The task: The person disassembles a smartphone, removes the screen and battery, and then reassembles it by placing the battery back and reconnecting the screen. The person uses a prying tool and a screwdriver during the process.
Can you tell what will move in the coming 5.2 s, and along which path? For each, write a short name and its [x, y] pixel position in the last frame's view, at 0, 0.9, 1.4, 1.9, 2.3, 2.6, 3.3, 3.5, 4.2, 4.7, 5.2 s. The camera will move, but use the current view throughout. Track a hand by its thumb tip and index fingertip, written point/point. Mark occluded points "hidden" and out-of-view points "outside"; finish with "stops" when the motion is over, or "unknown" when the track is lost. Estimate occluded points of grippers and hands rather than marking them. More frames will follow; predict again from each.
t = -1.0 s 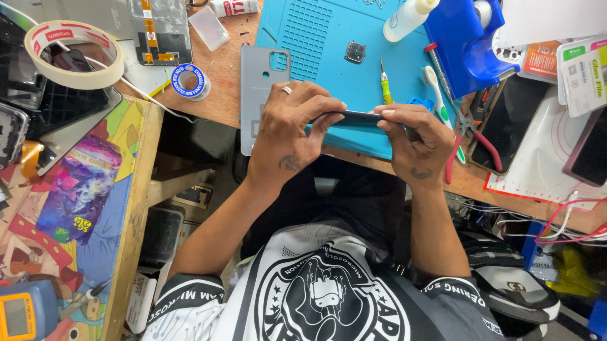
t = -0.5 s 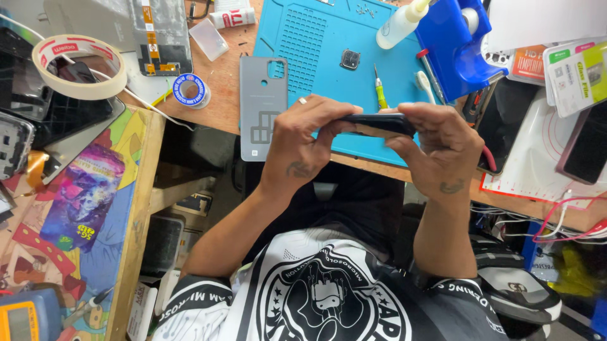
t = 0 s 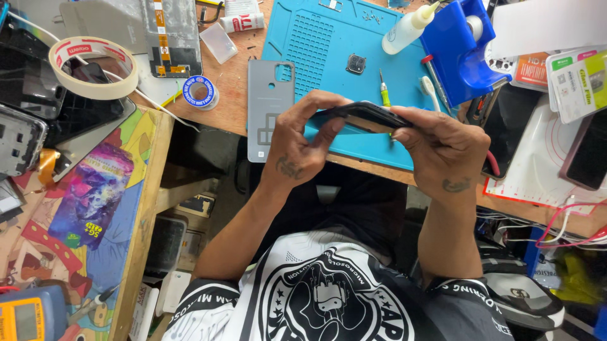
black smartphone: [362, 117] [360, 120] [369, 119] [363, 128] [363, 131] [370, 127] [363, 128] [362, 128] [357, 130] [360, 131] [370, 136]
left hand: [348, 120]/[350, 103] [369, 128]/[367, 112] [356, 123]/[356, 105] [356, 128]/[357, 118] [357, 135]/[356, 125] [365, 140]/[367, 106] [374, 125]/[374, 116] [373, 127]/[370, 118] [371, 132]/[368, 123] [375, 141]/[371, 107] [362, 128]/[362, 124]
right hand: [392, 128]/[401, 108] [383, 129]/[388, 113] [386, 125]/[391, 111] [363, 133]/[375, 120] [363, 135]/[374, 120] [380, 131]/[392, 118] [389, 130]/[399, 120] [385, 132]/[394, 125] [372, 135]/[380, 128] [379, 134]/[393, 124] [390, 132]/[404, 124]

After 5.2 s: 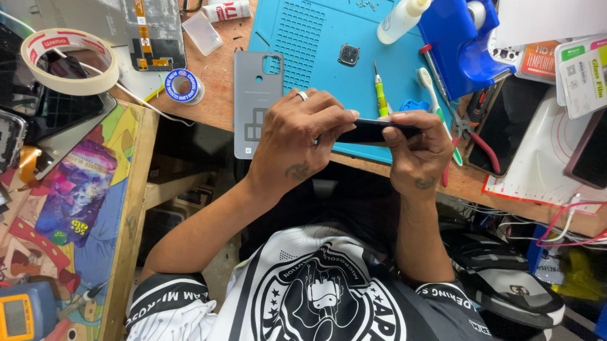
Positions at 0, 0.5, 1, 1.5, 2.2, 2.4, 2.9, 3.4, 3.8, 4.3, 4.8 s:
black smartphone: [362, 132] [362, 131] [352, 128] [363, 132] [353, 116] [345, 111] [327, 109] [333, 103] [344, 98] [333, 108] [335, 110]
left hand: [352, 124]/[352, 120] [371, 131]/[373, 112] [376, 126]/[379, 120] [359, 128]/[351, 120] [330, 111]/[322, 73] [322, 98]/[318, 79] [304, 74]/[304, 77] [305, 70]/[306, 65] [320, 103]/[319, 72] [319, 116]/[322, 107] [324, 118]/[323, 106]
right hand: [384, 127]/[399, 119] [387, 130]/[401, 123] [383, 131]/[393, 126] [400, 137]/[417, 122] [393, 126]/[408, 117] [386, 122]/[400, 110] [336, 140]/[364, 100] [329, 142]/[364, 91] [345, 143]/[368, 97] [322, 153]/[373, 97] [319, 148]/[369, 98]

